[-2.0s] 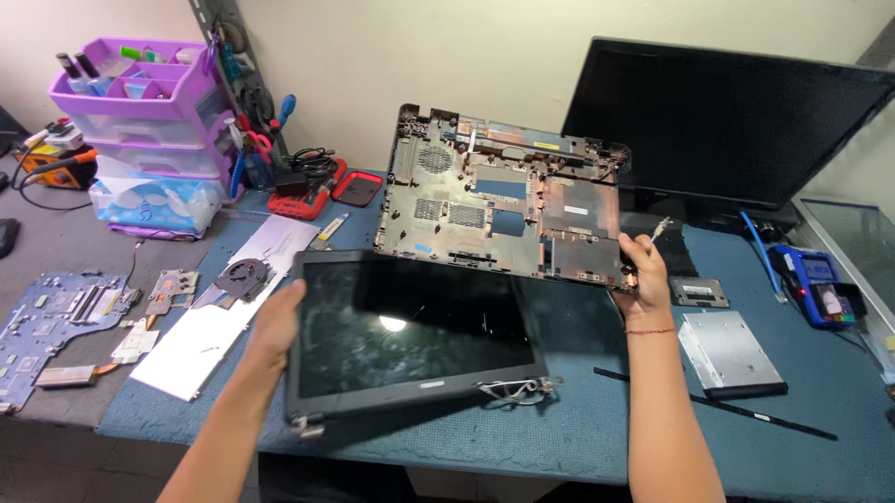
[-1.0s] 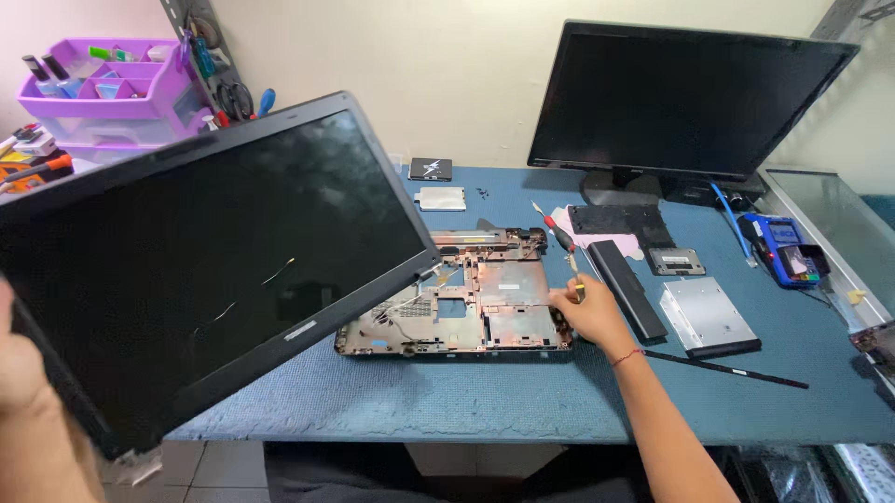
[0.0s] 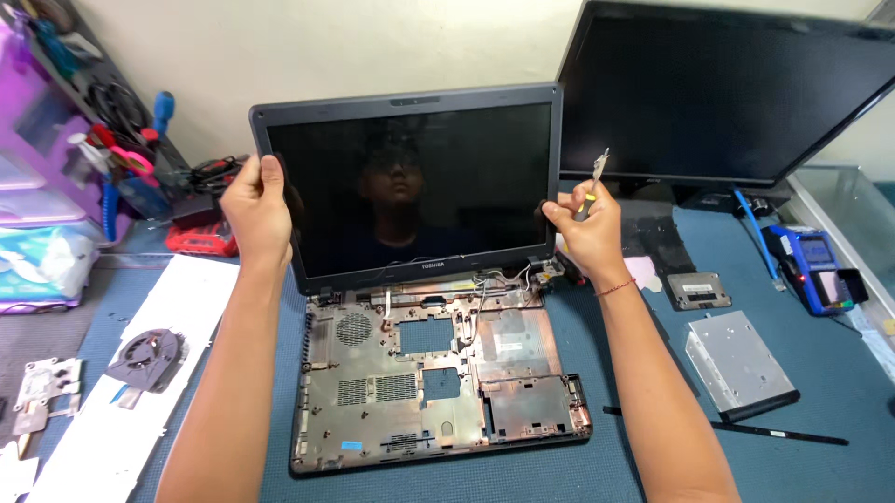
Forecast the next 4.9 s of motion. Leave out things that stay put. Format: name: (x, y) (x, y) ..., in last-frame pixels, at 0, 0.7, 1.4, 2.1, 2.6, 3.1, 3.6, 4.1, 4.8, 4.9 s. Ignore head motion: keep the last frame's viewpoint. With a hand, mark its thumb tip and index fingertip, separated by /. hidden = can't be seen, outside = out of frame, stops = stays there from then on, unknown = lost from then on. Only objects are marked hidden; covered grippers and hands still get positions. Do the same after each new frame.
yellow and black screwdriver: (589, 200) (583, 215) (586, 217) (572, 156) (548, 158) (545, 158) (541, 162) (549, 161) (438, 205) (434, 205)
left hand: (268, 156)/(276, 151) (282, 170)/(261, 149) (291, 177)/(275, 153) (283, 188)/(281, 166) (293, 210)/(278, 173) (330, 285)/(289, 231) (334, 304)/(302, 245) (419, 172)/(394, 102) (427, 207)/(413, 175) (417, 196)/(406, 186)
right hand: (551, 205)/(578, 202) (551, 209)/(574, 217) (548, 224)/(578, 222) (538, 161)/(558, 100) (540, 156)/(543, 161) (534, 154)/(538, 163) (534, 156)/(532, 162) (539, 159)/(541, 161) (442, 236)/(442, 223) (442, 240)/(439, 227)

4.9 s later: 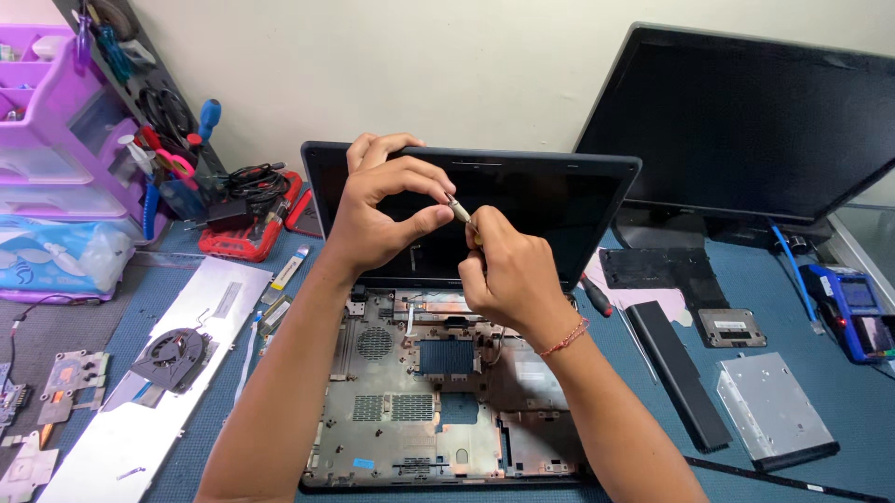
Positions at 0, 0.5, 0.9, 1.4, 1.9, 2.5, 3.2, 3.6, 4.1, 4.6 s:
yellow and black screwdriver: (470, 224) (470, 230) (474, 234) (474, 239) (516, 246) (634, 276) (606, 257) (613, 278) (614, 288) (562, 314)
left hand: (457, 214)/(446, 203) (451, 222)/(430, 204) (452, 227)/(430, 211) (453, 231)/(434, 215) (454, 261)/(441, 186) (425, 189)/(449, 144) (427, 188)/(447, 137) (437, 206)/(445, 135) stops
right hand: (475, 259)/(473, 246) (478, 263)/(474, 250) (487, 268)/(484, 258) (490, 271)/(488, 265) (542, 290)/(519, 256) (641, 299)/(633, 275) (597, 265)/(604, 256) (608, 278)/(614, 267) (603, 298)/(613, 303) (550, 325)/(553, 308)

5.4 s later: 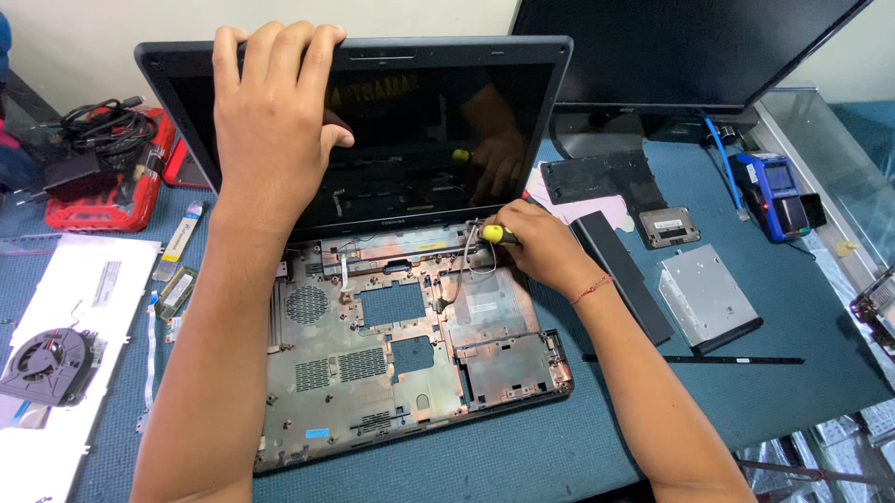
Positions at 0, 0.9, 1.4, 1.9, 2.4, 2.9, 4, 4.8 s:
yellow and black screwdriver: (502, 236) (492, 228) (500, 237) (558, 204) (546, 190) (537, 198) (529, 201) (543, 201)
left hand: (345, 133)/(333, 35) (339, 131)/(329, 34) (286, 102)/(282, 38) (289, 125)/(281, 32) (298, 134)/(278, 34) stops
right hand: (505, 247)/(494, 235) (493, 236)/(497, 227) (502, 248)/(501, 232) (551, 215)/(547, 201) (532, 202)/(545, 183) (527, 207)/(535, 187) (501, 219)/(533, 175) (513, 205)/(533, 178)

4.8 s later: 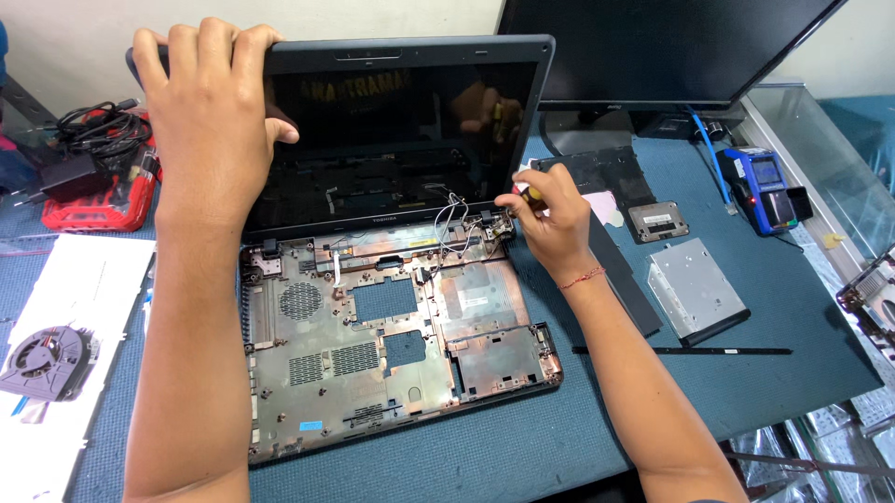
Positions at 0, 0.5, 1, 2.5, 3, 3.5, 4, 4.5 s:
yellow and black screwdriver: (530, 196) (519, 189) (512, 192) (513, 184) (518, 184) (506, 203) (518, 188) (506, 207)
right hand: (501, 200)/(520, 173) (509, 189)/(508, 155) (521, 183)/(512, 179) (498, 172)/(521, 183) (502, 175)/(537, 184) (508, 180)/(526, 181) (518, 190)/(531, 181) (516, 175)/(529, 193)

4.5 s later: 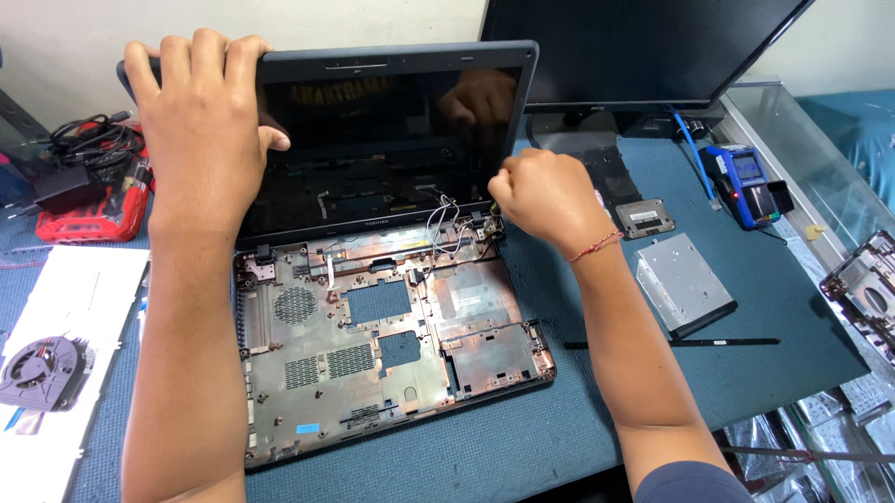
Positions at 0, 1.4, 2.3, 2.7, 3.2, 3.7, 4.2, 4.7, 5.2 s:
yellow and black screwdriver: (496, 207) (508, 187) (505, 187) (506, 187) (504, 184) (510, 194) (498, 193) (505, 203) (463, 171)
left hand: (283, 141)/(253, 47) (284, 144)/(255, 51) (284, 140)/(255, 52) (283, 141)/(255, 53) (282, 141)/(255, 54) (284, 144)/(255, 53) (285, 144)/(255, 56) (324, 139)/(257, 54) (330, 150)/(281, 56)
right hand: (505, 175)/(519, 192) (505, 175)/(530, 185) (494, 187)/(508, 173) (488, 183)/(531, 186) (481, 176)/(530, 194) (509, 193)/(510, 193) (497, 192)/(503, 183) (500, 170)/(532, 202) (514, 129)/(477, 161)

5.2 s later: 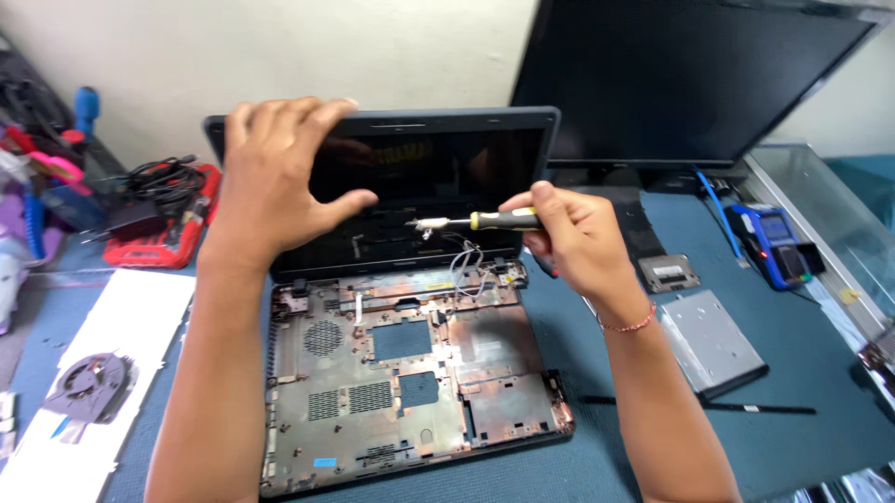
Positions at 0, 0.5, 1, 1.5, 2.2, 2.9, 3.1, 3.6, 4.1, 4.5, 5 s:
yellow and black screwdriver: (489, 221) (442, 224) (427, 235) (426, 236) (428, 232) (424, 234) (421, 237) (420, 238) (422, 239) (420, 239) (413, 265)
left hand: (370, 197)/(337, 118) (369, 236)/(366, 214) (366, 231)/(365, 231) (347, 203)/(342, 211) (347, 200)/(341, 208) (352, 213)/(343, 208) (352, 213)/(343, 207) (348, 214)/(340, 208) (351, 218)/(342, 210) (356, 232)/(344, 199) (296, 175)/(334, 121)
right hand: (538, 186)/(503, 213) (492, 204)/(451, 221) (470, 216)/(430, 230) (469, 218)/(431, 232) (475, 220)/(434, 229) (472, 222)/(428, 225) (468, 225)/(423, 229) (466, 225)/(421, 233) (470, 223)/(424, 233) (473, 225)/(426, 231) (434, 269)/(423, 249)

